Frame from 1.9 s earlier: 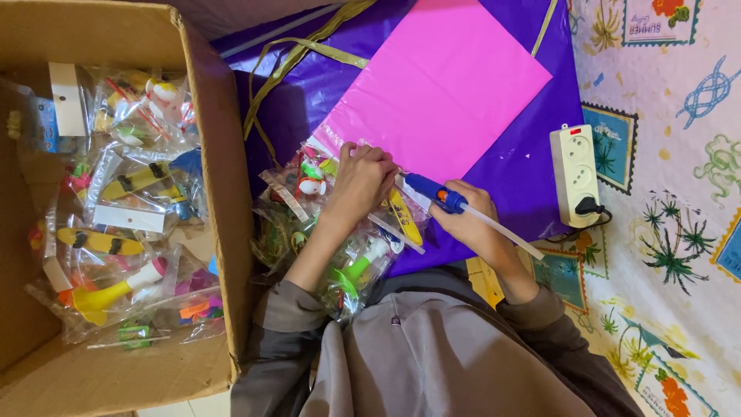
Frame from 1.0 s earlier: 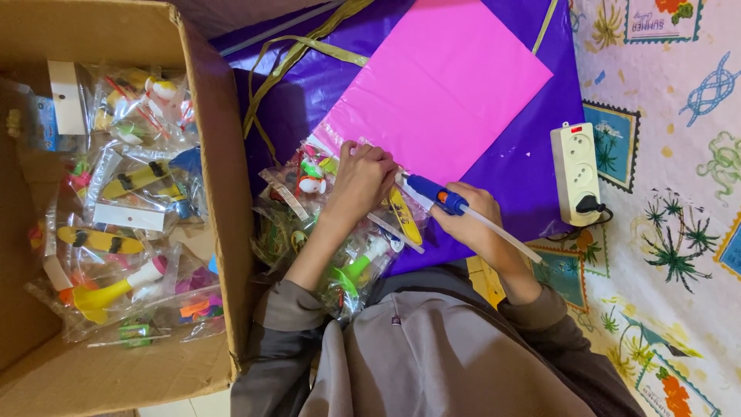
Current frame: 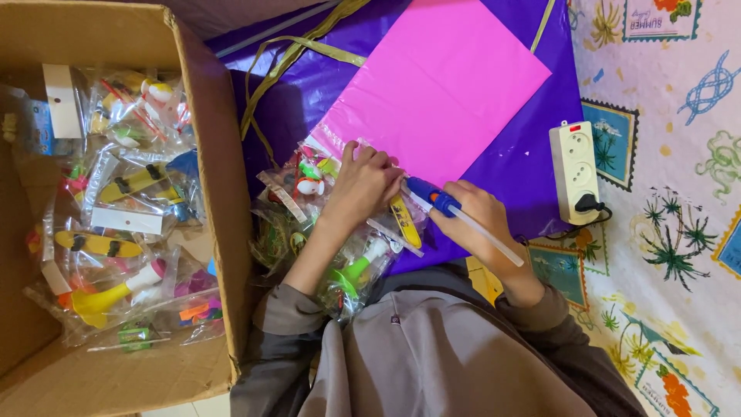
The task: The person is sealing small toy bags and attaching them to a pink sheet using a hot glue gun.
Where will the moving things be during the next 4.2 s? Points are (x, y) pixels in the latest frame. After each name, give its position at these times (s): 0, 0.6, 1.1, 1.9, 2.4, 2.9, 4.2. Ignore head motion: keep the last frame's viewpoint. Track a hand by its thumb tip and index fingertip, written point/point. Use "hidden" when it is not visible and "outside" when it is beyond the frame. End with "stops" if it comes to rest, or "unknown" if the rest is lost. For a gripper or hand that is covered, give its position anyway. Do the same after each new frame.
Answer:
blue hot glue gun: (433, 196) (453, 195) (456, 200) (469, 201) (465, 195) (460, 188) (460, 188)
clear bag with pink toy: (384, 192) (385, 193) (386, 192) (372, 186) (374, 183) (373, 175) (365, 177)
left hand: (399, 178)/(395, 176) (400, 180)/(396, 178) (400, 185)/(396, 181) (375, 162)/(374, 155) (381, 170)/(372, 153) (375, 167)/(367, 154) (357, 156)/(353, 143)
right hand: (433, 212)/(443, 204) (444, 210)/(457, 207) (460, 228)/(461, 200) (494, 224)/(482, 195) (426, 190)/(408, 169) (405, 178)/(383, 156) (395, 173)/(372, 152)

